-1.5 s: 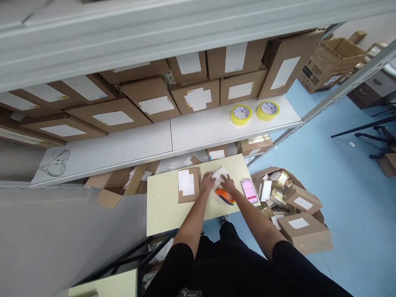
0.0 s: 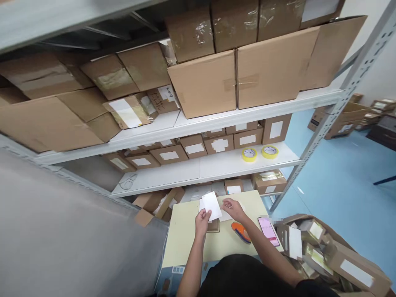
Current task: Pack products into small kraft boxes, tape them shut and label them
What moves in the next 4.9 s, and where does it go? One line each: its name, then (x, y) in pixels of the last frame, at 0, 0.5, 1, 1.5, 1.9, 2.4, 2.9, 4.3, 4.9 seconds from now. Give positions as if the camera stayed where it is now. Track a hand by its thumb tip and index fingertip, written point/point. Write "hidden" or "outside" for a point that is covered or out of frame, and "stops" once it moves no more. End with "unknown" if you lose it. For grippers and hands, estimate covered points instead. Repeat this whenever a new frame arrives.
single white label: (212, 205) (207, 201) (205, 198) (206, 199) (215, 211) (220, 212) (216, 212) (141, 221) (191, 211)
strip of white labels: (225, 214) (237, 211) stops
left hand: (212, 210)/(212, 212) (206, 206)/(207, 206) (205, 203)/(205, 204) (206, 205)/(206, 205) (217, 211)/(217, 209) (217, 210)/(220, 212) (212, 207)/(212, 209) (143, 229)/(145, 230) (187, 220)/(185, 221)
right hand: (221, 207)/(221, 204) (217, 210)/(217, 212) (218, 208)/(218, 209) (217, 209)/(218, 210) (218, 210)/(219, 212) (223, 210)/(225, 213) (217, 209)/(221, 212) (149, 220)/(153, 225) (190, 219)/(196, 219)

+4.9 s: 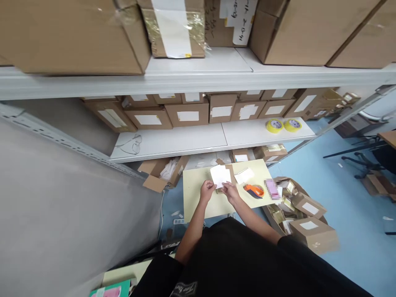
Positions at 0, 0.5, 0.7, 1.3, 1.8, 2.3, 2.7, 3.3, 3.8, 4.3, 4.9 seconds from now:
small kraft box: (228, 175) (228, 175) (228, 175) (228, 175) (228, 175) (228, 175) (225, 176) (213, 179) (210, 182) (233, 174) (285, 196)
single white label: (219, 176) (229, 180) (228, 180) (230, 180) (230, 180) (229, 181) (229, 179) hidden hidden hidden hidden
left hand: (217, 184)/(213, 185) (225, 187)/(224, 187) (225, 188)/(224, 187) (226, 189)/(226, 186) (227, 189)/(226, 187) (228, 188)/(224, 188) (230, 189)/(230, 180) (216, 186)/(210, 179) (211, 192)/(205, 186) (236, 185)/(228, 175) (315, 204)/(308, 196)
right hand: (221, 183)/(225, 183) (232, 186)/(235, 184) (231, 186)/(234, 186) (233, 188)/(237, 187) (233, 188)/(237, 188) (232, 189)/(237, 190) (233, 188)/(236, 189) (217, 195)/(218, 189) (216, 192)/(216, 187) (244, 190)/(245, 183) (321, 212)/(318, 206)

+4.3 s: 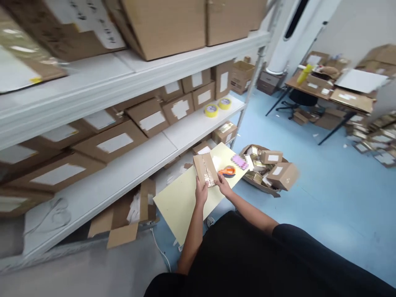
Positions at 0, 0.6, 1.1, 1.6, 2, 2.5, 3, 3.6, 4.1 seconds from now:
small kraft box: (205, 170) (253, 162) (265, 162) (267, 168) stops
orange and blue tape dispenser: (227, 172) (227, 172) (227, 172) (227, 172) (227, 172) (227, 172) (227, 172) (230, 173) (232, 161)
left hand: (207, 181)/(197, 176) (269, 157)/(263, 153) (284, 145)/(278, 143) (279, 141)/(276, 141) (261, 143)/(259, 142) (202, 164)/(199, 161) (205, 177)/(201, 175) (227, 193)/(224, 192) (225, 186)/(222, 184)
right hand: (215, 181)/(214, 173) (275, 160)/(273, 156) (298, 150)/(295, 149) (307, 143)/(305, 142) (278, 142)/(274, 139) (222, 156)/(219, 149) (224, 166)/(221, 160) (232, 178)/(230, 174) (233, 165)/(232, 163)

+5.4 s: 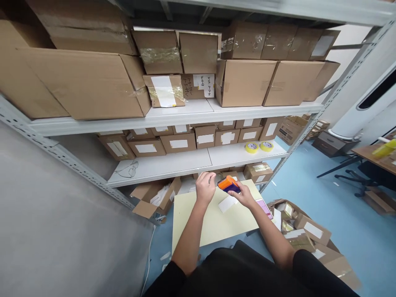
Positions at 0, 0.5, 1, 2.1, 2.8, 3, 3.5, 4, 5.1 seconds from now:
orange and blue tape dispenser: (229, 185) (235, 168) (232, 153) (236, 153) stops
green product box: hidden hidden hidden outside outside outside outside outside (197, 214)
left hand: (214, 174)/(218, 176) (224, 173)/(211, 160) (218, 180)/(210, 171) (174, 269)/(163, 263) outside outside outside outside (203, 226)/(192, 219)
right hand: (229, 192)/(230, 186) (238, 173)/(239, 169) (234, 153)/(234, 153) (191, 240)/(183, 236) outside outside outside outside (204, 221)/(199, 212)

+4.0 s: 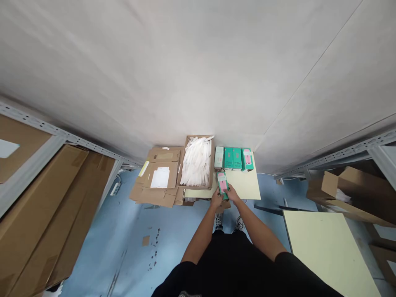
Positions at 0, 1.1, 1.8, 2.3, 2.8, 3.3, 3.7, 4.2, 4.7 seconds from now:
green product box: (223, 186) (369, 264) (333, 258) (340, 259) (362, 265) (358, 263) (352, 252) (354, 253) (357, 258)
left hand: (227, 193)/(222, 185) (348, 267)/(350, 247) unknown
right hand: (224, 189)/(223, 183) (357, 272)/(364, 264) (328, 260)/(328, 258) (339, 271)/(328, 263) (359, 269)/(363, 266) (369, 272)/(374, 264) (364, 259)/(363, 254) (359, 255)/(358, 255) (361, 269)/(357, 260)

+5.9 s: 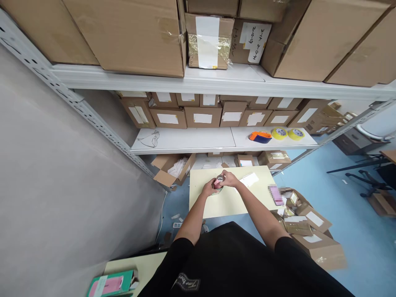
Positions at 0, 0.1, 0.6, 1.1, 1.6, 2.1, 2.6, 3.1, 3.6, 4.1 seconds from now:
green product box: (218, 185) (219, 184) (219, 186) (239, 188) stops
pink tumbler: (217, 182) (219, 181) (229, 170) (233, 167) (241, 163) (243, 160) (241, 160) (242, 161) (241, 162) (240, 168)
left hand: (218, 192)/(217, 179) (218, 192)/(217, 178) (222, 191)/(214, 172) (237, 170)/(228, 160) (246, 161)/(233, 147) (248, 154)/(230, 139) (248, 156)/(225, 139) (249, 160)/(227, 139) (247, 158)/(231, 140) (246, 167)/(232, 150)
right hand: (220, 184)/(220, 177) (222, 180)/(223, 174) (231, 161)/(237, 160) (234, 158)/(238, 157) (242, 175)/(246, 152) (246, 174)/(250, 151) (244, 177)/(249, 152) (244, 175)/(248, 152) (241, 176)/(247, 154) (247, 162)/(248, 150)

